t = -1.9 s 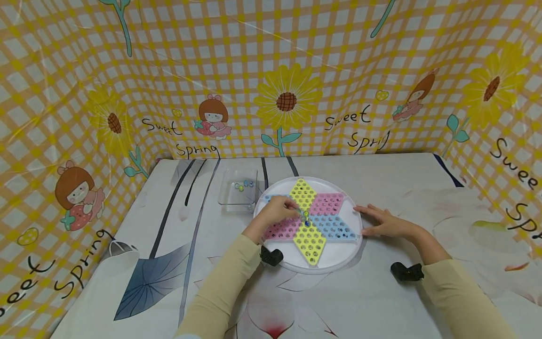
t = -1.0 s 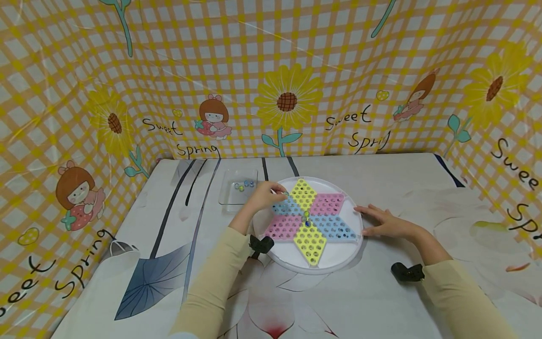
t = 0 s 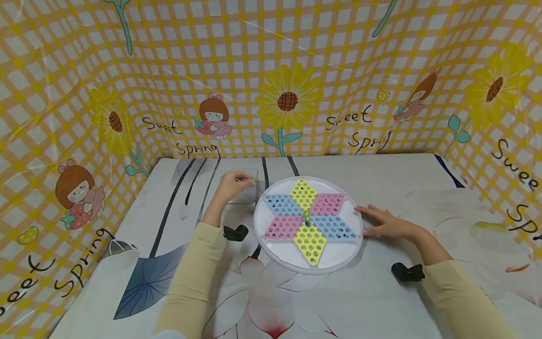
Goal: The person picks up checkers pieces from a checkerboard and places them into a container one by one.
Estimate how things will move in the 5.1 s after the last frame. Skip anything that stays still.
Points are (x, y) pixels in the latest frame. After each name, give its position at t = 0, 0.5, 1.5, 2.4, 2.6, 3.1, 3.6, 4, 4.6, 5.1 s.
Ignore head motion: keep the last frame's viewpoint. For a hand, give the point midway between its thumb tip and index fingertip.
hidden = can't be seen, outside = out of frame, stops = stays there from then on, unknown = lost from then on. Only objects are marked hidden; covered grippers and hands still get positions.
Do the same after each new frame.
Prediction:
green glass marble: (252, 180) (236, 185) (248, 200) stops
clear glass marble: (305, 218) (305, 218) (305, 218) (305, 218) (304, 217) (305, 218) (305, 218) (304, 215) (300, 202) (286, 192)
left hand: (267, 180) (253, 184) (263, 180) (315, 211) (317, 217) (317, 219) (317, 220) (317, 218) (314, 203) (300, 193)

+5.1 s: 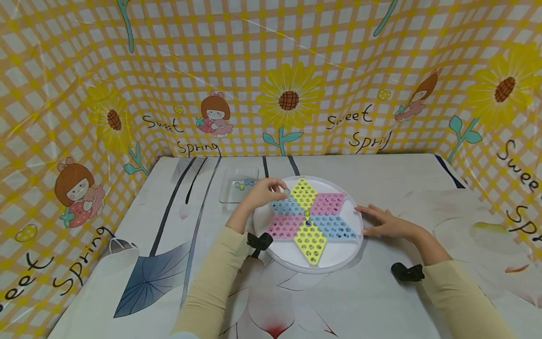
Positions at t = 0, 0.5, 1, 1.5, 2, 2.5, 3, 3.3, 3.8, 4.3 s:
clear glass marble: (286, 192) (266, 185) (249, 183) (235, 184) (250, 201) stops
left hand: (301, 193) (281, 186) (264, 184) (252, 184) (251, 187) (261, 185) (272, 184) (281, 186) (298, 194) (315, 208)

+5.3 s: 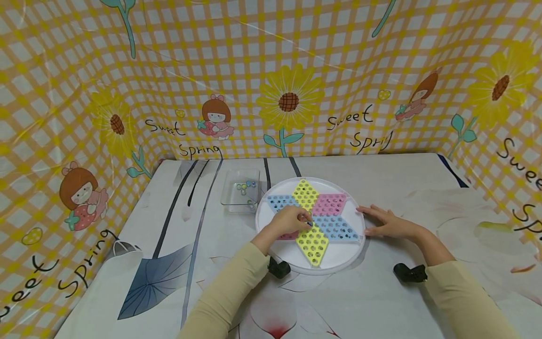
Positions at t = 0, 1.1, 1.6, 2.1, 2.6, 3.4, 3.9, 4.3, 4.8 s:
blue glass marble: (310, 224) (300, 208) (285, 195) (268, 185) (250, 180) (233, 184) (240, 199) stops
left hand: (325, 224) (316, 209) (301, 196) (283, 185) (267, 180) (250, 184) (248, 185) (252, 184) (273, 185)

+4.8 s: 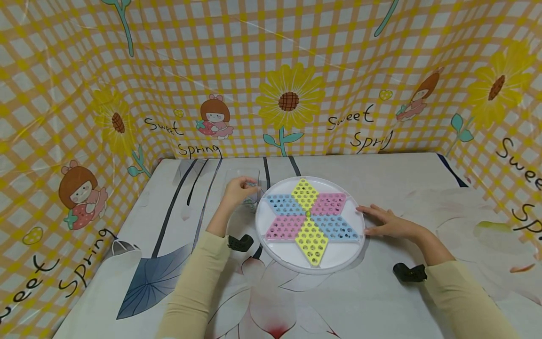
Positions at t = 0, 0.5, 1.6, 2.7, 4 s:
left hand: (273, 185) (296, 192) (323, 211) (322, 209) unknown

